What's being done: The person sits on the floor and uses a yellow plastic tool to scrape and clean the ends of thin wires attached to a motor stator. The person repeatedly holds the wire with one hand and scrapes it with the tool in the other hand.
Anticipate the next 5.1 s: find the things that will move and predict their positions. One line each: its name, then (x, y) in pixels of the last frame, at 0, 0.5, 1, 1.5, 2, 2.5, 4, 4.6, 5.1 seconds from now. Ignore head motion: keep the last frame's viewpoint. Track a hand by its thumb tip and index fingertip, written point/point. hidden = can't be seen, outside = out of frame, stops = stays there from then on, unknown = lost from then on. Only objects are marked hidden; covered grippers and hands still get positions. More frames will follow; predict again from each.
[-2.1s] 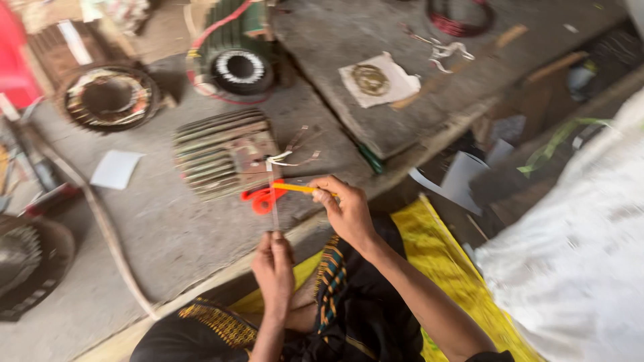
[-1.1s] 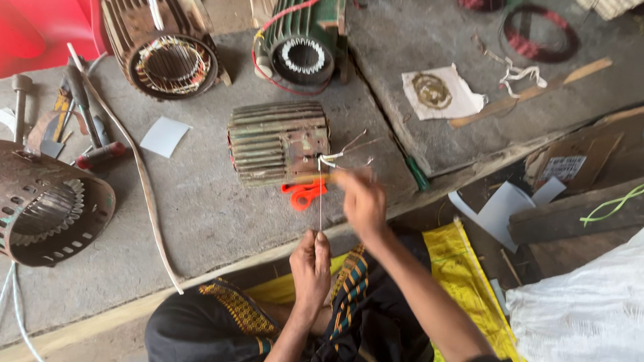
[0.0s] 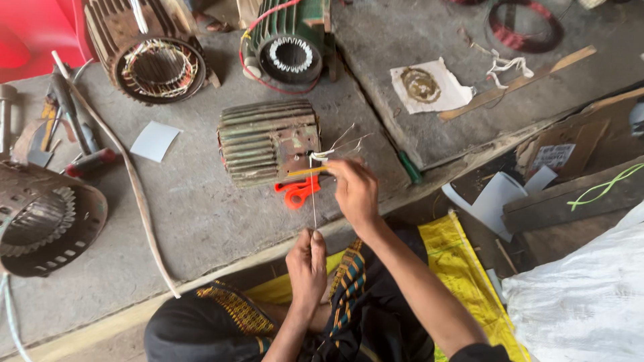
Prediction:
yellow plastic scraper tool: (314, 170) (320, 201) (315, 227) (313, 170) (313, 229) (315, 163) (301, 217) (315, 175) (339, 179)
right hand: (342, 189)/(330, 181) (338, 203)/(326, 197) (342, 216)/(330, 211) (342, 191)/(332, 184) (342, 213)/(328, 207) (338, 165)/(332, 159) (331, 211)/(315, 206) (338, 193)/(330, 187) (347, 182)/(337, 174)

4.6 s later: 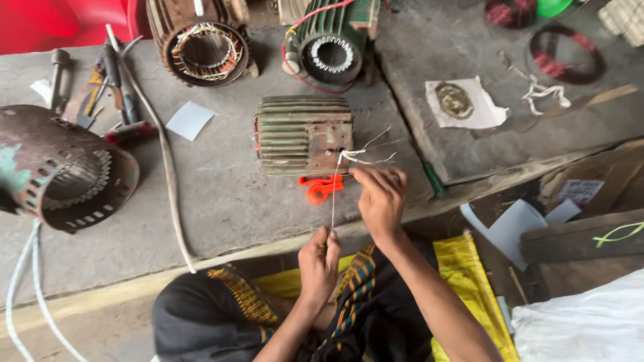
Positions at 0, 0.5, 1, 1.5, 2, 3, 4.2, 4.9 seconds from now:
yellow plastic scraper tool: (344, 172) (366, 179) (333, 162) (330, 168) (328, 228) (375, 267) (333, 161) (326, 167)
thin stator lead wire: (334, 196) (334, 192) (334, 193) (330, 197) (333, 193) (383, 148) (334, 193) (330, 192)
left hand: (333, 237)/(329, 248) (331, 230)/(327, 243) (334, 230)/(329, 243) (331, 230)/(327, 243) (331, 230)/(327, 243) (282, 228)/(288, 202) (335, 231)/(338, 232) (331, 231)/(334, 229)
right hand: (364, 192)/(357, 186) (374, 183)/(364, 174) (352, 167)/(344, 158) (351, 186)/(339, 178) (351, 219)/(338, 212) (377, 267)/(374, 259) (353, 164)/(345, 155) (346, 184)/(338, 179)

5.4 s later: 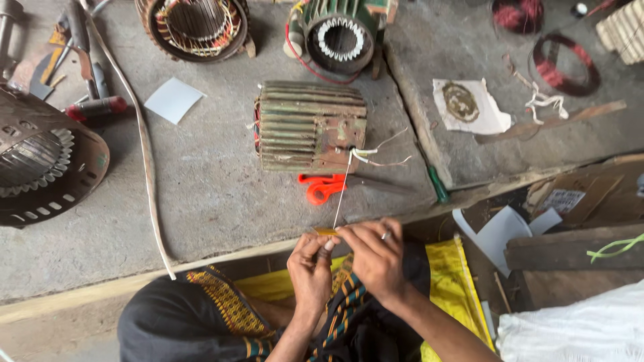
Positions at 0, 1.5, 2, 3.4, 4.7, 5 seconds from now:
yellow plastic scraper tool: (330, 232) (393, 270) (416, 283) (322, 232) (420, 197) (404, 206)
thin stator lead wire: (341, 195) (340, 190) (392, 153) (341, 192) stops
left hand: (335, 243)/(340, 241) (299, 245)/(300, 219) (353, 223)/(361, 217) (334, 233)/(339, 232) stops
right hand: (354, 215)/(347, 211) (399, 277)/(401, 269) (419, 283)/(422, 275) (352, 211)/(340, 206) (399, 206)/(397, 197) (393, 201)/(392, 193)

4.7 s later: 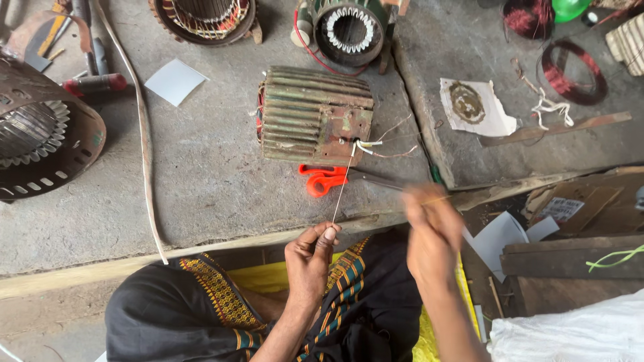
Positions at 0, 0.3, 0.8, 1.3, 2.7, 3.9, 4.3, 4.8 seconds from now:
yellow plastic scraper tool: (431, 200) (414, 208) (374, 129) (370, 218) (343, 196) (343, 186) (353, 164) (359, 155)
right hand: (408, 207)/(407, 198) (403, 202)/(402, 194) (348, 139)/(360, 129) (378, 208)/(373, 208) (367, 208)/(355, 201) (376, 178)/(368, 174) (378, 174)/(372, 170) (382, 187)/(376, 184)

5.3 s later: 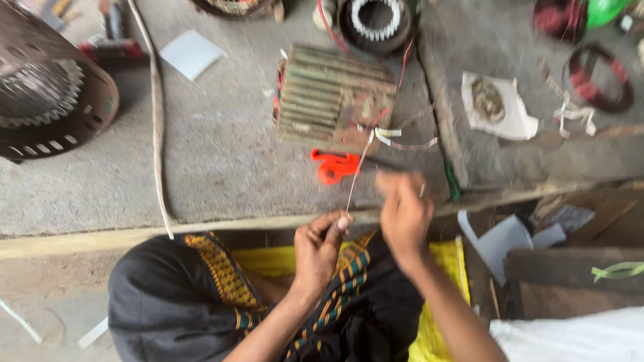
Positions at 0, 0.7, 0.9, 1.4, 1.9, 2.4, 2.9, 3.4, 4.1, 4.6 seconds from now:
yellow plastic scraper tool: (370, 171) (381, 143) (357, 198) (376, 162) (382, 167) (366, 189) (413, 217) (439, 235) (365, 140) (334, 189)
thin stator lead wire: (356, 177) (361, 176) (362, 176) (366, 172) (368, 175) (364, 173) (363, 175) (434, 123) (346, 170) (347, 167)
left hand: (345, 220)/(350, 220) (345, 227)/(349, 219) (342, 224)/(348, 210) (342, 239)/(350, 210) (339, 233)/(349, 209) (336, 231)/(348, 207) (333, 237)/(341, 210) (326, 191)/(330, 191) (330, 217)/(329, 212) (330, 212)/(333, 209)
right hand: (385, 200)/(378, 197) (405, 162)/(397, 159) (389, 190)/(382, 187) (400, 177)/(392, 173) (402, 176)/(395, 177) (396, 195)/(387, 190) (425, 233)/(423, 228) (442, 245)/(443, 240) (383, 154)/(383, 152) (372, 189)/(361, 185)

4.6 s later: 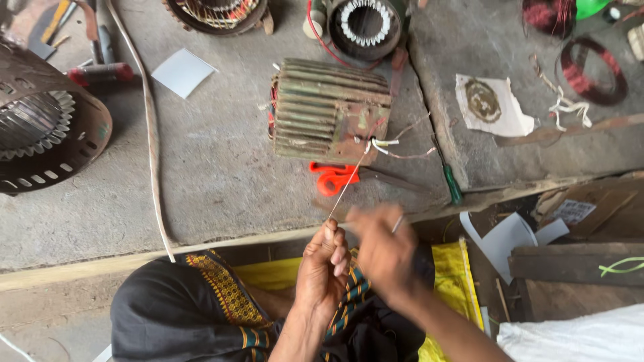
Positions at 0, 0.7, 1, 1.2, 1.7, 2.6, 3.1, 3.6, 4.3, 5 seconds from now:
yellow plastic scraper tool: (336, 208) (341, 215) (335, 226) (363, 172) (373, 181) (375, 208) (372, 168) (401, 223) (424, 259) (403, 170)
thin stator lead wire: (347, 184) (351, 188) (351, 187) (348, 186) (357, 192) (362, 191) (358, 189) (360, 189) (355, 176) (351, 189)
left hand: (333, 231)/(335, 227) (335, 232)/(341, 232) (337, 231)/(343, 235) (338, 233)/(344, 237) (343, 237)/(349, 235) (330, 251)/(345, 228) (332, 255)/(344, 229) (328, 259)/(335, 223) (306, 229)/(315, 222) (336, 238)/(343, 237)
right hand: (374, 206)/(363, 204) (368, 208)/(365, 209) (373, 210)/(364, 208) (384, 184)/(377, 181) (390, 196)/(384, 193) (390, 205)/(385, 200) (393, 194)/(387, 190) (369, 224)/(368, 222) (396, 262)/(391, 260) (410, 186)/(406, 180)

